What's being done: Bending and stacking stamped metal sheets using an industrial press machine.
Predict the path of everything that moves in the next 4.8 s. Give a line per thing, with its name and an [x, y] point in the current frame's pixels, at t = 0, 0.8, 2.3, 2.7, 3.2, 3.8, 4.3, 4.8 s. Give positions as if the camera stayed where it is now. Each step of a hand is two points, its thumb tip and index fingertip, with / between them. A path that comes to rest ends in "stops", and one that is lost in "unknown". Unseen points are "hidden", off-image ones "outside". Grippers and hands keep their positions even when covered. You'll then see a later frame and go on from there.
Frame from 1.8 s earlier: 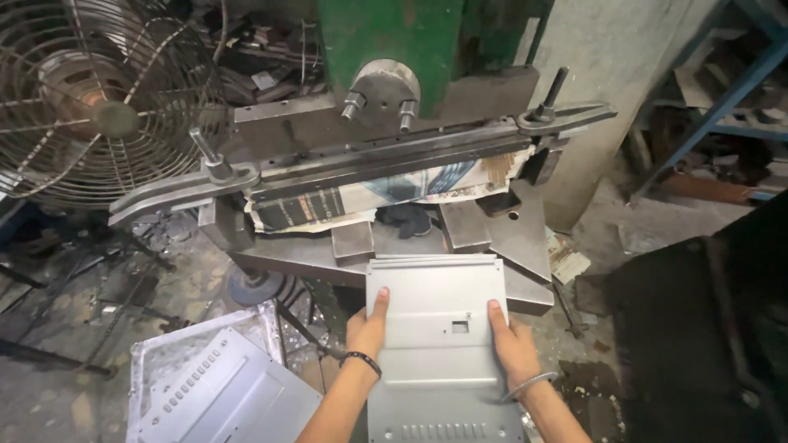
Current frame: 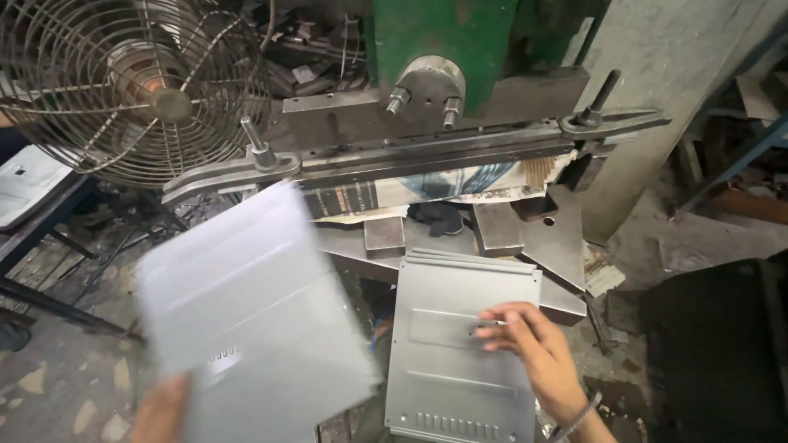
stamped grey metal sheet: hidden [457, 226] [442, 251] [369, 314] [453, 230] [460, 225] [456, 227] [449, 228]
right hand: [518, 311]/[499, 308] [504, 204]/[502, 215] [528, 253]/[502, 252] [458, 302]/[447, 305] [514, 228]/[499, 231] [519, 218]/[507, 221] [517, 217]/[504, 224] [509, 234]/[507, 227]

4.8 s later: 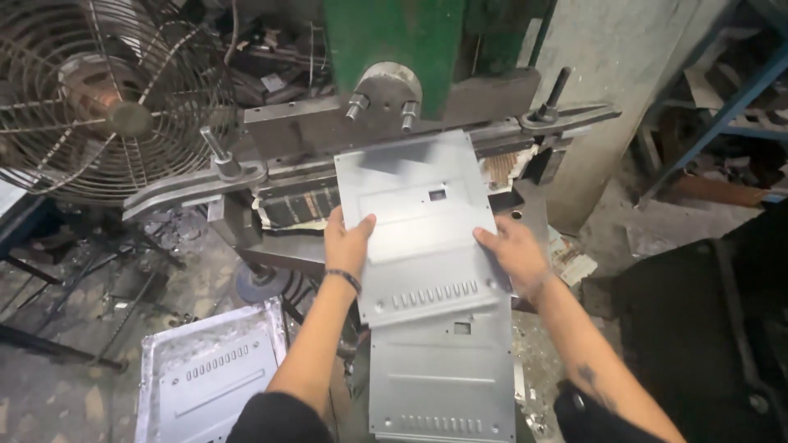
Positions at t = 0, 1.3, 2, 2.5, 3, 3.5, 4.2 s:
stamped grey metal sheet: [419, 229] [438, 358] stops
stamped grey metal sheet: [215, 389] [215, 389] [215, 389] [215, 389] [215, 389] [197, 360] [429, 224]
right hand: [478, 232]/[477, 225] [489, 333]/[542, 294] [491, 326]/[539, 289] [486, 325]/[527, 291] [486, 324]/[525, 287] [480, 316]/[494, 293] [487, 210]/[489, 221]

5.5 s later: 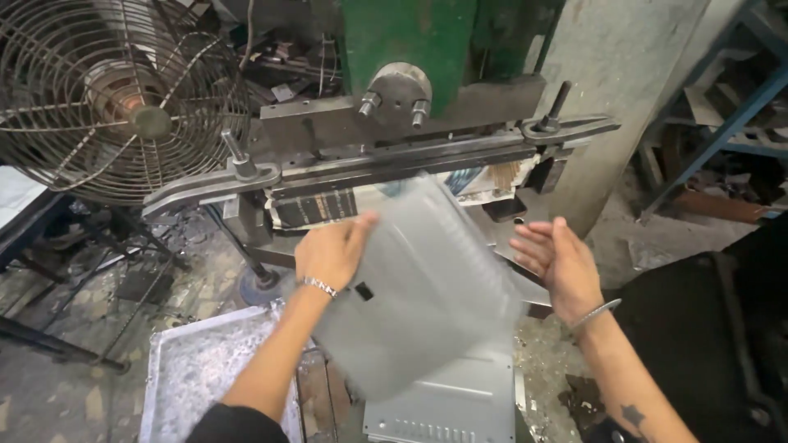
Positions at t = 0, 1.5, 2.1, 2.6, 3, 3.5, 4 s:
stamped grey metal sheet: [416, 288] [434, 226] [440, 231] [435, 274] [436, 360] [436, 358] [435, 348]
left hand: [363, 213]/[354, 239] [374, 222]/[373, 236] [376, 226]/[381, 225] [376, 274]/[362, 255] [386, 325]/[384, 313] [393, 315]/[390, 320] [388, 302]/[388, 304]
right hand: [558, 221]/[530, 231] [498, 226]/[485, 232] [501, 224]/[490, 229] [497, 304]/[506, 284] [482, 343]/[493, 327] [477, 325]/[474, 330] [481, 310]/[480, 318]

